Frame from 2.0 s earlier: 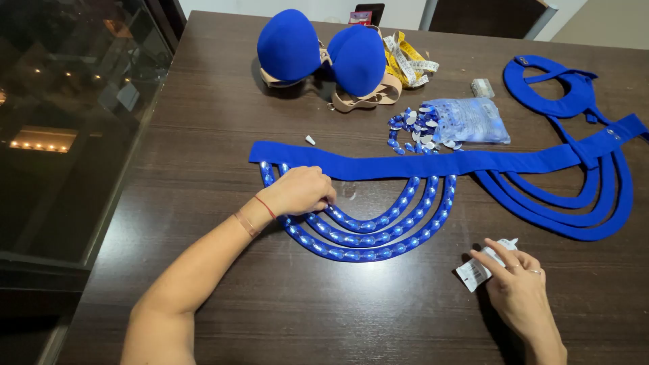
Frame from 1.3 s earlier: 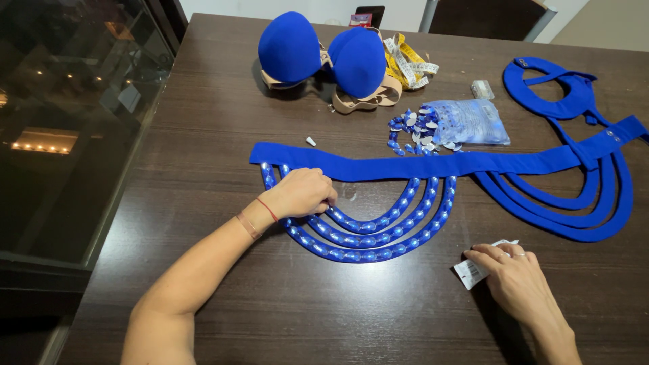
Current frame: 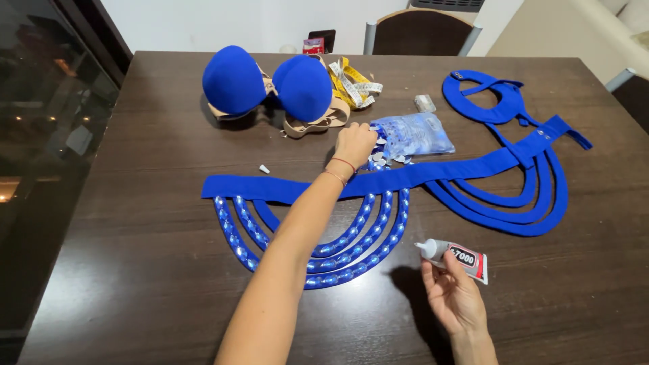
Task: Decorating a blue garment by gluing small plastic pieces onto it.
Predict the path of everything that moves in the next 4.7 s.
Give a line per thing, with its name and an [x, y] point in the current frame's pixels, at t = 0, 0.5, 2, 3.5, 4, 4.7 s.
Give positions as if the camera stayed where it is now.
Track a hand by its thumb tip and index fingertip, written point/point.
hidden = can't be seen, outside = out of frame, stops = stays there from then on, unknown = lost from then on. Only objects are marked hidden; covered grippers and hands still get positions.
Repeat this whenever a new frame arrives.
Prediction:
silver and red glue tube: [456, 259] [458, 259] [411, 303] [406, 319] [405, 324] [407, 328]
blue teardrop plastic gem: hidden [373, 133] [343, 275] stops
left hand: [363, 138]/[368, 142] [364, 138]/[366, 140] [338, 281]/[343, 261] [340, 284]/[337, 259] stops
right hand: [448, 254]/[442, 247] [448, 254]/[441, 247] [384, 287]/[392, 277] [379, 289]/[384, 281] [379, 291]/[380, 285] [381, 295]/[382, 288]

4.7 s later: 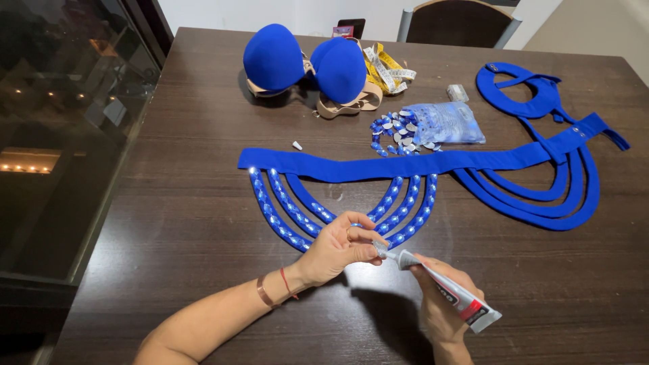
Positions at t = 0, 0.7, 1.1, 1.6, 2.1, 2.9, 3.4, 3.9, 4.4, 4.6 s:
silver and red glue tube: [448, 289] [454, 275] [488, 280] [441, 269] [435, 259] stops
blue teardrop plastic gem: [380, 249] [377, 245] [374, 241] [370, 243] [372, 254] [375, 241] [324, 187] [309, 200] stops
left hand: [374, 252]/[372, 229] [371, 246]/[368, 223] [367, 240]/[366, 221] [366, 239]/[357, 220] [374, 251]/[358, 224] [372, 243]/[383, 229] [326, 190]/[320, 180] [308, 204]/[309, 197] stops
right hand: [416, 265]/[417, 259] [413, 264]/[419, 258] [452, 259]/[462, 249] [461, 273]/[433, 257] [372, 267]/[376, 217] [380, 247]/[373, 206] [395, 233]/[395, 195] [417, 237]/[415, 196] stops

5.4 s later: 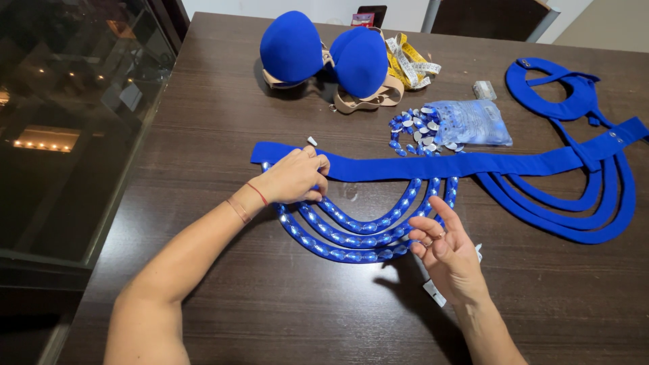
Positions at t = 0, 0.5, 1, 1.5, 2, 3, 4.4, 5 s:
silver and red glue tube: [451, 277] [451, 277] [454, 276] [450, 255] [569, 246] [456, 270] [451, 295] [451, 297]
left hand: [321, 201]/[321, 195] [324, 194]/[325, 188] [385, 136]/[383, 131] [411, 118]/[412, 122] [438, 124]/[440, 124] [380, 280]/[385, 277] [378, 270]/[375, 237] [379, 271]/[374, 237]
right hand: [438, 245]/[432, 200] [459, 247]/[450, 196] [483, 269]/[448, 254] [468, 255]/[458, 245] [539, 234]/[531, 235] [443, 267]/[449, 250] [432, 291]/[442, 284] [437, 293]/[441, 287]

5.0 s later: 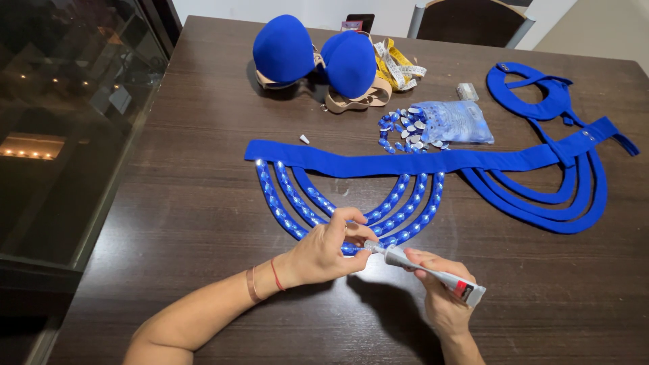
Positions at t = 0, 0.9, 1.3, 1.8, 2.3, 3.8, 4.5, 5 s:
silver and red glue tube: [432, 272] [452, 274] [473, 277] [439, 255] [428, 250] stops
blue teardrop plastic gem: [369, 245] [370, 245] [367, 238] [367, 229] [374, 243] [328, 186] [305, 182] [305, 183]
left hand: [366, 255]/[360, 222] [366, 254]/[356, 223] [363, 237]/[350, 213] [359, 230]/[347, 218] [367, 242]/[358, 230] [326, 184]/[329, 178] [306, 174]/[308, 183] [306, 176]/[308, 186]
right hand: [420, 274]/[424, 267] [433, 271]/[440, 266] [451, 273]/[462, 267] [421, 290]/[444, 246] [371, 242]/[381, 231] [367, 220]/[355, 163] [437, 260]/[445, 217] [437, 260]/[445, 216]

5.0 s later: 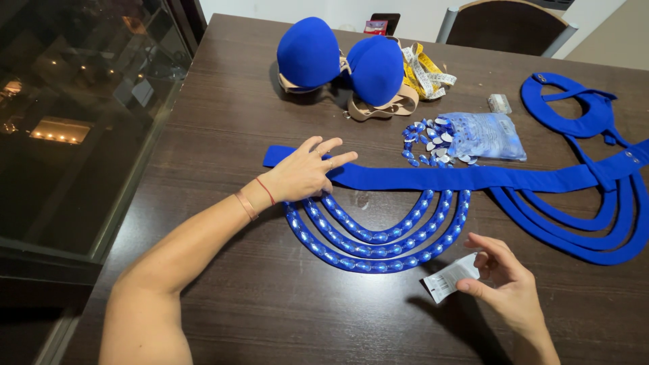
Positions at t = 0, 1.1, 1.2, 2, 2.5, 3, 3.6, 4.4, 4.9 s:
silver and red glue tube: [453, 277] [453, 277] [453, 277] [448, 275] [544, 265] [600, 256] [545, 250] [471, 241] [500, 284]
blue teardrop plastic gem: hidden hidden hidden hidden hidden hidden [475, 242] [411, 236] [413, 243]
left hand: [325, 185]/[327, 196] [325, 189]/[324, 191] [322, 194]/[327, 189] [344, 156]/[335, 146] [405, 145]/[404, 153] [404, 134]/[409, 139] [473, 247]/[477, 244] [423, 257]/[418, 240] [409, 250]/[412, 236]
right hand: [459, 285]/[471, 239] [461, 288]/[476, 237] [465, 287]/[482, 236] [473, 274]/[446, 256] [513, 262]/[524, 248] [577, 247]/[558, 241] [531, 248]/[507, 237] [456, 237]/[453, 228] [459, 266]/[471, 259]

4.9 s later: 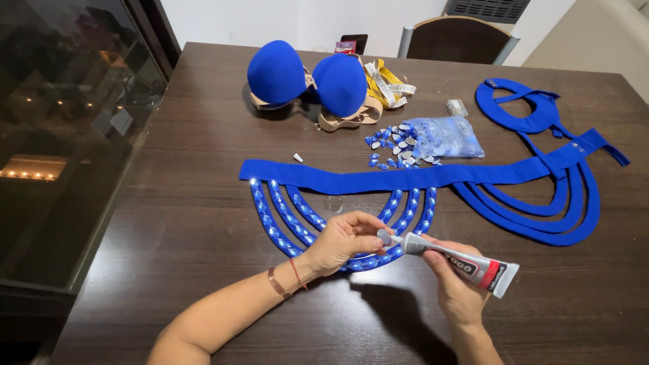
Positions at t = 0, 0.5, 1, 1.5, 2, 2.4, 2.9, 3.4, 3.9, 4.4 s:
silver and red glue tube: [458, 262] [453, 267] [455, 268] [456, 271] [458, 273] [468, 244] [462, 276] [516, 215] [542, 259] [502, 255]
blue teardrop plastic gem: [384, 236] [387, 240] [389, 240] [387, 239] [385, 238] [381, 234] [318, 182] [296, 183] [299, 191] [299, 191]
left hand: [381, 243]/[383, 230] [383, 247]/[378, 224] [383, 247]/[376, 225] [382, 247]/[376, 224] [381, 245]/[375, 222] [376, 239]/[373, 221] [317, 186]/[322, 178] [294, 179]/[306, 165] [296, 180]/[301, 183] [295, 181]/[299, 186]
right hand: [427, 253]/[438, 246] [421, 253]/[426, 243] [424, 250]/[425, 240] [423, 250]/[423, 241] [427, 249]/[426, 242] [450, 246]/[465, 221] [453, 281]/[446, 249] [512, 205]/[505, 204] [538, 248]/[537, 251] [495, 251]/[492, 251]

